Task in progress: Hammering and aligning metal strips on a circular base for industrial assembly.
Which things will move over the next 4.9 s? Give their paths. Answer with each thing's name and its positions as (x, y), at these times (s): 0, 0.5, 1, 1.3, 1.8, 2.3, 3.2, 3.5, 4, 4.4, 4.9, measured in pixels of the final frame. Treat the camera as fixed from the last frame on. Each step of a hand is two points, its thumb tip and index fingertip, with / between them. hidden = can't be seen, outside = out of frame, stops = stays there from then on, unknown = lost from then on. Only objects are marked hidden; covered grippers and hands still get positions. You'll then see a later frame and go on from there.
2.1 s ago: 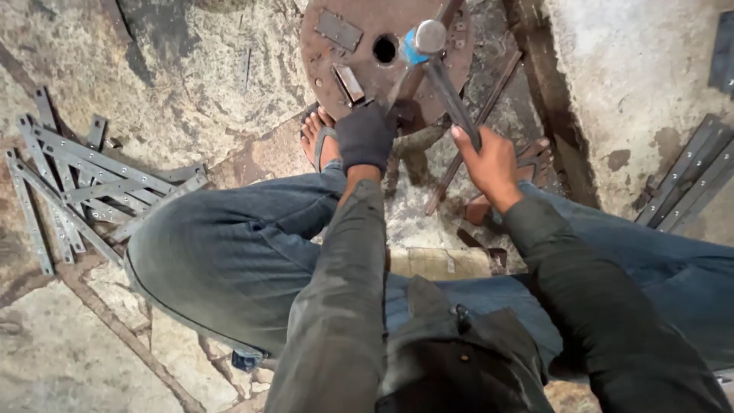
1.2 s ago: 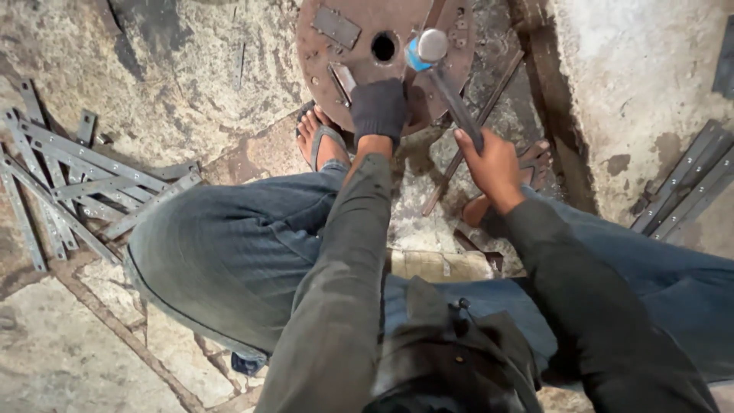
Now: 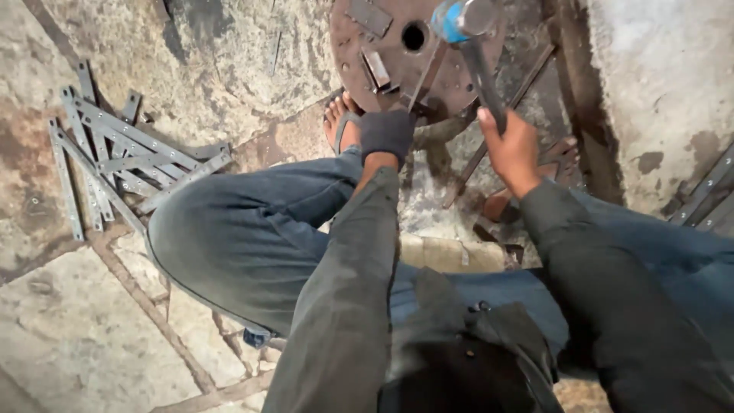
blue-headed hammer: (479, 71) (482, 66) (468, 83) (473, 86) (635, 75) (677, 95) stops
flat grey metal strip with holes: (434, 57) (437, 62) (458, 24) (461, 19) (449, 23) (443, 32) outside outside (706, 111) (681, 118) (688, 102)
long rusty metal bar: (502, 124) (502, 124) (502, 124) (502, 124) (502, 124) (502, 124) (511, 119) (518, 118) (508, 145) (567, 97) (653, 100)
left hand: (412, 115)/(402, 123) (398, 134)/(393, 140) (410, 111)/(407, 117) (418, 107)/(414, 111) (423, 103)/(414, 114) (434, 115)/(429, 114) (498, 148)/(476, 143) (501, 151)/(482, 142) (506, 157)/(491, 152) (574, 102)/(570, 77) (657, 103)/(666, 70)
right hand: (480, 112)/(492, 124) (482, 105)/(492, 114) (473, 121)/(492, 138) (478, 121)/(493, 134) (611, 103)/(626, 106) (554, 86)/(585, 66) outside (730, 145)/(728, 150) (687, 157)/(683, 164) (680, 116)/(675, 122) (678, 121)/(675, 122)

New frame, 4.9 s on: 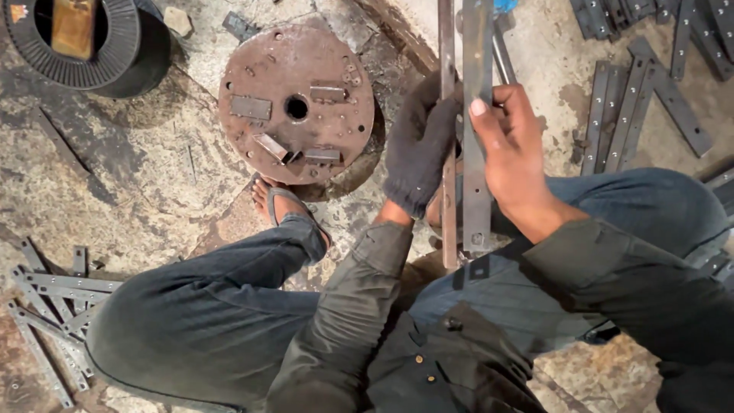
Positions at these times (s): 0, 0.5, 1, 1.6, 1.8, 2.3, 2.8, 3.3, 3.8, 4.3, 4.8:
flat grey metal strip with holes: (477, 92) (479, 91) (485, 92) (484, 94) (484, 96) (482, 98) (479, 98) (482, 85) (467, 98) (464, 103) (460, 102)
long rusty metal bar: (448, 103) (456, 103) (461, 105) (461, 111) (461, 113) (459, 112) (456, 112) (446, 109) (455, 103) stops
left hand: (451, 105)/(450, 76) (456, 112)/(454, 80) (465, 112)/(463, 84) (465, 111)/(459, 83) (464, 111)/(459, 82) (462, 112)/(456, 84) (459, 111)/(456, 84) (449, 103)/(437, 69) (460, 113)/(442, 74) (447, 108)/(444, 71) (439, 101)/(439, 71)
right hand: (478, 108)/(480, 108) (477, 108)/(479, 109) (485, 107)/(488, 111) (481, 109)/(482, 109) (480, 110)/(482, 109) (485, 114)/(482, 113) (476, 116)/(479, 112) (485, 111)/(487, 86) (473, 116)/(474, 88) (477, 124)/(474, 91) (466, 124)/(462, 90)

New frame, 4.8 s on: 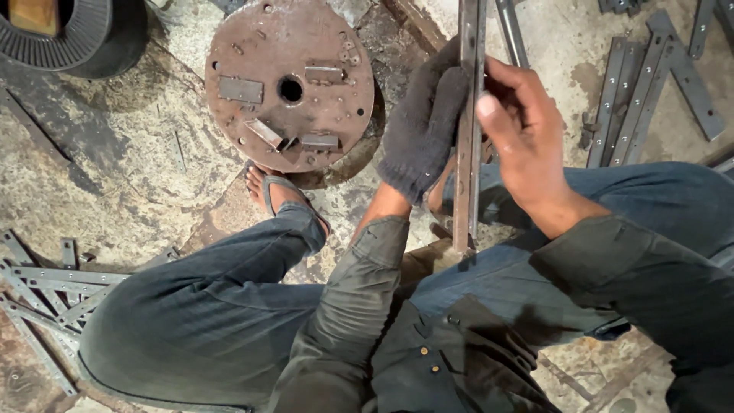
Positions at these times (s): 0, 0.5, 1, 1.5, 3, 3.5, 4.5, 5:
blue-headed hammer: (513, 37) (513, 37) (513, 37) (513, 37) (513, 37) (513, 37) (494, 39) (395, 78)
flat grey metal strip with holes: (479, 80) (477, 80) (476, 80) (474, 81) (482, 91) (409, 112) (316, 117) (323, 94)
long rusty metal bar: (467, 83) (465, 80) (463, 80) (461, 80) (414, 134) (398, 146) stops
left hand: (456, 80)/(456, 45) (453, 77)/(457, 48) (453, 77)/(453, 47) (449, 77)/(451, 45) (417, 143)/(408, 141) (385, 131)/(398, 153) (313, 173)/(315, 179) (317, 136)/(320, 146)
right hand: (486, 106)/(481, 67) (471, 111)/(476, 68) (473, 108)/(478, 64) (471, 111)/(476, 62) (476, 105)/(488, 68) (399, 122)/(412, 95) (500, 69)/(522, 52) (414, 96)/(438, 101)

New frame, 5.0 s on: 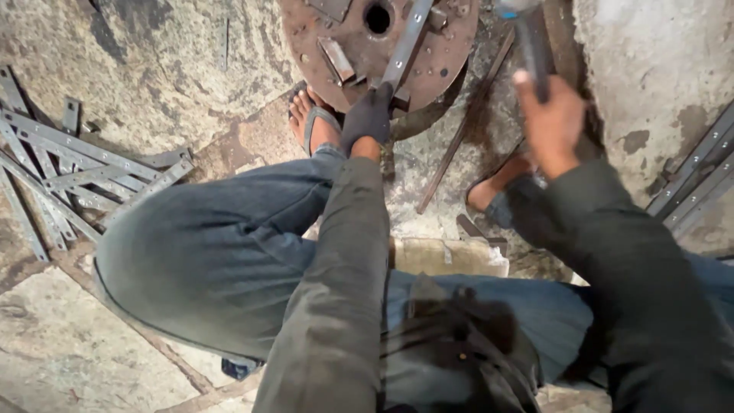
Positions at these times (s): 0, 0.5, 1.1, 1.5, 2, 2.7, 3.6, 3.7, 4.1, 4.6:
blue-headed hammer: (536, 52) (435, 55) (433, 51) (438, 62) (431, 80) (439, 59) (585, 41) (621, 45) (689, 76) (689, 76)
flat grey metal strip with holes: (411, 34) (389, 46) (393, 66) (397, 58) (406, 19) (396, 55) (409, 80) (409, 80) (466, 61) (669, 70)
left hand: (387, 82)/(381, 93) (372, 110)/(375, 99) (372, 138)/(372, 160) (373, 119)/(371, 143) (378, 105)/(383, 93) (374, 126)/(379, 115) (414, 152)/(406, 166) (420, 159)/(414, 167) (472, 140)/(460, 134) (620, 162)/(613, 131)
right hand: (519, 77)/(538, 92) (438, 83)/(464, 96) (438, 72)/(461, 89) (438, 78)/(460, 94) (435, 98)/(460, 111) (441, 79)/(461, 94) (561, 57)/(583, 67) (588, 61)/(607, 68) (623, 54)/(643, 37) (657, 49)/(645, 35)

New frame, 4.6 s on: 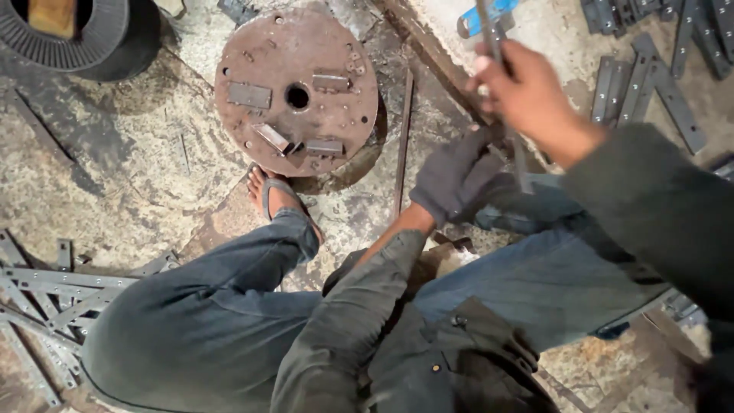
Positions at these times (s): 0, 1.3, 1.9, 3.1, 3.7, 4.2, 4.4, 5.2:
flat grey metal strip with holes: (500, 75) (468, 38) (475, 53) (519, 68) (517, 66) (518, 66) (524, 70) (534, 81)
long rusty metal bar: (404, 147) (394, 86) (439, 71) (479, 79) (481, 78) (482, 75) (487, 79) (470, 87)
left hand: (495, 152)/(488, 129) (434, 64)/(436, 40) (454, 87)/(439, 39) (484, 93)/(485, 38) (480, 101)/(479, 41) (484, 102)/(478, 39) (498, 108)/(488, 43) (482, 108)/(483, 42)
right hand: (480, 64)/(474, 56) (495, 37)/(497, 20) (487, 66)/(480, 56) (523, 72)/(503, 47) (522, 77)/(500, 48) (521, 85)/(505, 53) (530, 85)/(511, 52) (544, 71)/(532, 94)

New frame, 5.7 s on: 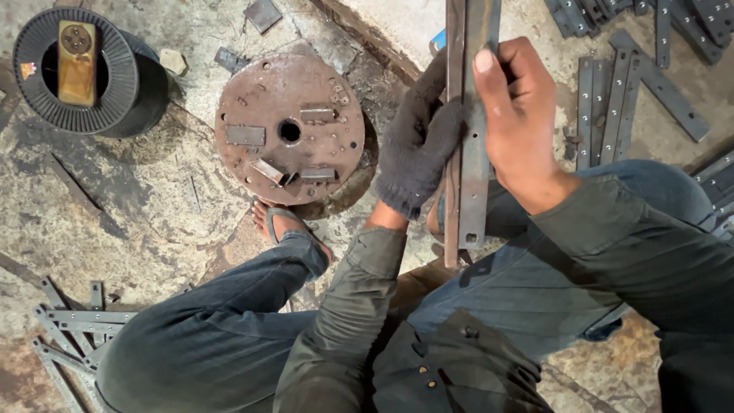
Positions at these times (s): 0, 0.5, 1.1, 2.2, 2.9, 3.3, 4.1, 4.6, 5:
blue-headed hammer: (444, 44) (444, 44) (444, 44) (444, 44) (444, 44) (444, 44) (444, 44) (444, 44) (442, 81)
flat grey metal strip with holes: (481, 71) (483, 71) (480, 71) (475, 69) (481, 79) (456, 101) (319, 126) (303, 141) (307, 150)
long rusty metal bar: (454, 92) (457, 94) (455, 94) (447, 92) (431, 104) (408, 153) (330, 195) stops
left hand: (453, 110)/(439, 62) (461, 106)/(445, 55) (458, 105)/(443, 56) (452, 103)/(435, 56) (439, 101)/(428, 66) (409, 174)/(404, 165) (316, 164)/(334, 187) (310, 191)/(307, 194) (311, 186)/(312, 189)
right hand: (484, 61)/(480, 87) (490, 56)/(480, 79) (487, 61)/(478, 86) (482, 53)/(476, 81) (487, 54)/(487, 77) (455, 87)/(460, 90) (315, 119)/(325, 119) (354, 105)/(355, 90) (484, 95)/(497, 82)

